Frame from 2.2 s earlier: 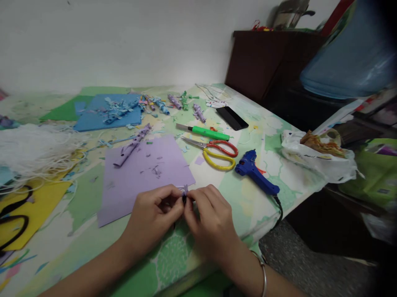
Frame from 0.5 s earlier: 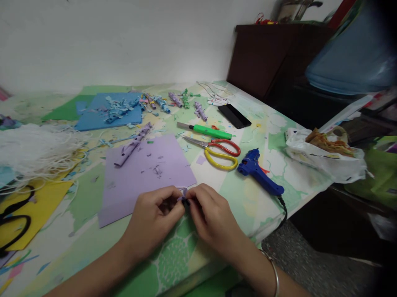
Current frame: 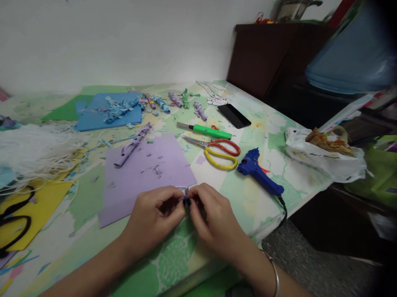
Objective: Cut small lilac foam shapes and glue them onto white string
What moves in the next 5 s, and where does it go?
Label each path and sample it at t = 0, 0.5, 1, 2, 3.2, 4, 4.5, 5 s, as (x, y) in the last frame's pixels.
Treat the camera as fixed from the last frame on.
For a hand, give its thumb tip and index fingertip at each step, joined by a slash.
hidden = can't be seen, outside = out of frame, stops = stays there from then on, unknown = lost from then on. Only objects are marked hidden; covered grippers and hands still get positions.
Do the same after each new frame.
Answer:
white string with lilac foam shapes: (185, 194) (185, 194) (186, 193) (184, 196) (185, 198) (185, 203) (184, 201) (184, 200)
left hand: (181, 202)/(184, 209) (181, 202)/(185, 205) (179, 205)/(183, 215) (180, 200)/(185, 194) (180, 202)/(184, 201) (177, 204)/(183, 204) (177, 204)/(180, 210) (180, 202)/(183, 209)
right hand: (192, 202)/(185, 203) (190, 203)/(184, 208) (193, 211)/(182, 213) (193, 204)/(183, 207) (192, 206)/(182, 198) (198, 204)/(190, 206) stops

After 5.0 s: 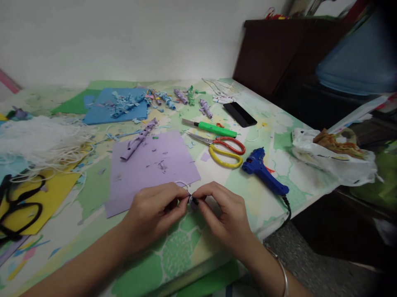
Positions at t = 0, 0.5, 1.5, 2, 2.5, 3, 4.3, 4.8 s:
white string with lilac foam shapes: (189, 195) (190, 194) (188, 192) (190, 189) (180, 184) (175, 180) (158, 118) (109, 88)
left hand: (185, 197)/(187, 203) (184, 197)/(192, 197) (186, 200)/(187, 207) (189, 198)/(195, 184) (182, 181)/(186, 169) (179, 178)/(178, 167) (130, 68)/(148, 73) (94, 55)/(107, 59)
right hand: (201, 200)/(193, 202) (203, 198)/(192, 202) (199, 201)/(191, 205) (201, 191)/(194, 191) (201, 182)/(195, 176) (181, 176)/(184, 173) (209, 205)/(200, 194) unknown

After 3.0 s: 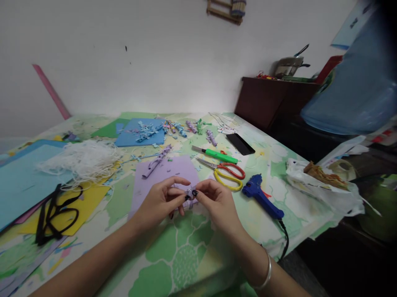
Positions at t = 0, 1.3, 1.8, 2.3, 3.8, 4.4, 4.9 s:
white string with lilac foam shapes: (190, 196) (191, 156) (157, 133) (153, 133) (179, 158) stops
blue hot glue gun: (259, 195) (259, 195) (259, 195) hidden (256, 169) stops
large lilac foam sheet: (164, 177) (164, 177) (164, 177) (164, 177) (164, 177) (171, 186) (171, 175)
left hand: (191, 195)/(190, 186) (181, 133)/(187, 133) (153, 115)/(157, 115) (149, 114)/(152, 116) (180, 182)/(189, 179) (159, 211)/(158, 200) (180, 200)/(175, 206)
right hand: (194, 193)/(195, 191) (215, 217)/(208, 208) unknown

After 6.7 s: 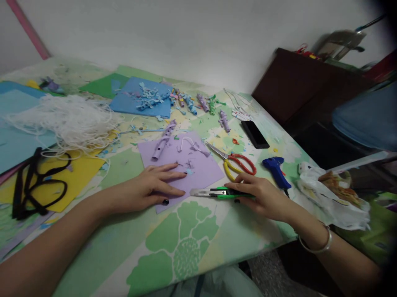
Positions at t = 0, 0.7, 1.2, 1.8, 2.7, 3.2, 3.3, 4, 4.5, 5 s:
green utility knife: (226, 194) (224, 194) (222, 193) (221, 195) (217, 197) (216, 197) (215, 198) (208, 200) (204, 202) (199, 204)
left hand: (166, 194)/(186, 195) (161, 190)/(185, 195) (160, 190)/(185, 195) (160, 189)/(185, 195) (162, 190)/(183, 193) stops
right hand: (239, 197)/(223, 186) (238, 195)/(223, 186) (238, 194)/(221, 186) (236, 194)/(219, 187) (233, 197)/(216, 188) (232, 198)/(215, 189) (231, 198)/(215, 189) (227, 201)/(209, 191) (224, 204)/(206, 193) (221, 204)/(202, 194)

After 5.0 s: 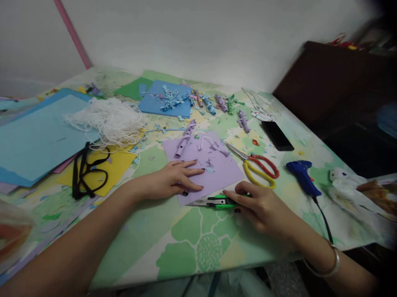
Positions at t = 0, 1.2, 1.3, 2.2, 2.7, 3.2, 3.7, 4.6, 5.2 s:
green utility knife: (223, 202) (243, 192) (247, 189) (220, 211) (265, 172) (282, 154) (293, 168) stops
small lilac foam square: hidden hidden hidden hidden hidden hidden (211, 181) (217, 166) (218, 167)
left hand: (184, 188)/(205, 191) (185, 198)/(196, 184) (184, 200)/(191, 191) (184, 194)/(192, 189) (194, 200)/(194, 192) (192, 196)/(191, 192) (203, 180)/(199, 179) (216, 179)/(218, 176) (218, 178)/(211, 180)
right hand: (243, 205)/(224, 194) (263, 200)/(246, 186) (263, 198)/(249, 184) (237, 219)/(222, 203) (278, 183)/(272, 172) (266, 159)/(261, 154) (215, 183)/(211, 179) (224, 179)/(224, 176) (224, 182)/(232, 180)

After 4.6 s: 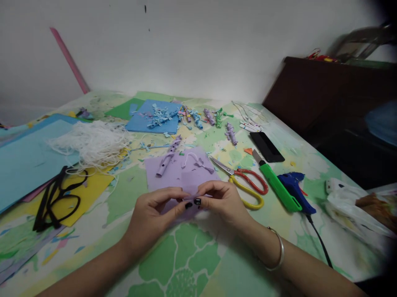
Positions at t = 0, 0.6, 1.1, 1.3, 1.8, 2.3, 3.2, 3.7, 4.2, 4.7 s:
small lilac foam square: (190, 186) (191, 188) (192, 187) (191, 187) (191, 187) (189, 190) (192, 193) (185, 190) (186, 192) (190, 196)
left hand: (188, 202)/(191, 198) (191, 201)/(185, 203) (191, 200)/(183, 203) (190, 199)/(179, 198) (191, 198)/(178, 195) (192, 203)/(183, 192) (191, 207)/(182, 197) (183, 203)/(173, 196) (185, 203)/(176, 201) (182, 203)/(176, 201)
right hand: (195, 202)/(198, 198) (194, 206)/(206, 202) (193, 207)/(204, 199) (192, 206)/(200, 194) (193, 200)/(197, 197) (196, 203)/(196, 198) (197, 207)/(200, 205) (212, 190)/(207, 186) (194, 210)/(199, 219) (196, 206)/(206, 220)

